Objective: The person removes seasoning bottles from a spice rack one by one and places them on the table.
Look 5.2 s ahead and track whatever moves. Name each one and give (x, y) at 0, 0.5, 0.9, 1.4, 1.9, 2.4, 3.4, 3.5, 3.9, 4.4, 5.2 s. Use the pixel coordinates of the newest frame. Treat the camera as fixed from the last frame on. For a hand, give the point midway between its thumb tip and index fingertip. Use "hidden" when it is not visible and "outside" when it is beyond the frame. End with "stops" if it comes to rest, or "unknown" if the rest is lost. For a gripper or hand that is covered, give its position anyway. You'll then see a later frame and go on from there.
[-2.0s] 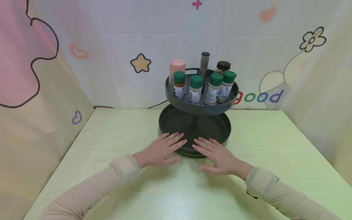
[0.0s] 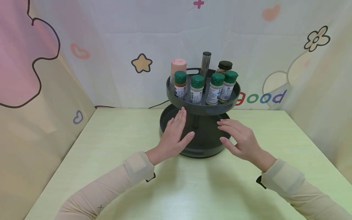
black-lidded glass jar of brown spice: (223, 71) (223, 71) (223, 71) (223, 71) (223, 71) (223, 71) (223, 71) (223, 71) (223, 71) (224, 86) (225, 86)
left hand: (190, 121) (189, 118) (186, 114) (182, 110) (180, 106) (178, 103) unknown
right hand: (217, 131) (226, 124) (230, 121) (231, 117) (233, 108) (234, 101) (230, 86) (229, 85) (226, 83) (220, 83) (220, 85)

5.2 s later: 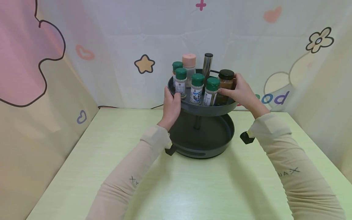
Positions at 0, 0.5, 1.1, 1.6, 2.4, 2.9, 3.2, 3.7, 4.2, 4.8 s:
black-lidded glass jar of brown spice: (225, 86) (224, 86) (225, 84) (228, 79) (236, 77) (236, 78) (230, 84) (216, 102) (211, 123) (204, 143)
right hand: (221, 85) (220, 85) (222, 82) (226, 78) (234, 72) (236, 75) (234, 81) (224, 99) (215, 119) (206, 140)

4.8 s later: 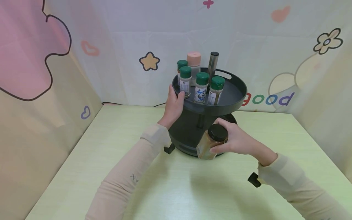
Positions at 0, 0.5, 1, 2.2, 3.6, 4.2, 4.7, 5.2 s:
black-lidded glass jar of brown spice: (211, 142) (206, 152) (201, 156) (198, 160) stops
right hand: (209, 139) (205, 150) (200, 154) (197, 157) (196, 157) (196, 156) (196, 156) (199, 146)

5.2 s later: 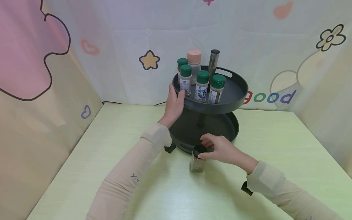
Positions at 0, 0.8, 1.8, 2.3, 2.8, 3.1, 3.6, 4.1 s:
right hand: (199, 146) (206, 128) (214, 113) (219, 105) (222, 96) (222, 92) (219, 89) (216, 89)

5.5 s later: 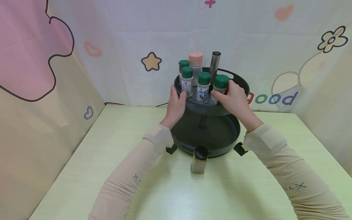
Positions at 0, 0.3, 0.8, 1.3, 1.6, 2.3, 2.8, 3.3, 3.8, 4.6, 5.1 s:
green-capped seasoning bottle: (218, 90) (220, 88) (223, 84) (228, 81) (230, 82) (236, 84) (238, 90) (239, 95) (237, 103) (231, 122) (227, 132)
right hand: (216, 91) (216, 86) (219, 83) (223, 79) (226, 78) (229, 79) (232, 84) (232, 91) (231, 100) (226, 121) (222, 130)

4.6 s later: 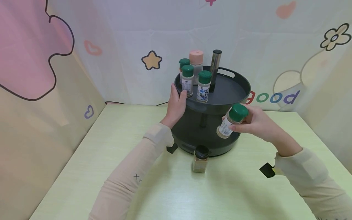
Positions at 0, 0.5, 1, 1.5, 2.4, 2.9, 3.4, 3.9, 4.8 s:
green-capped seasoning bottle: (232, 121) (228, 131) (223, 140) (222, 143) (218, 152) (216, 156) stops
right hand: (226, 120) (223, 130) (219, 139) (217, 143) (214, 151) (212, 154) stops

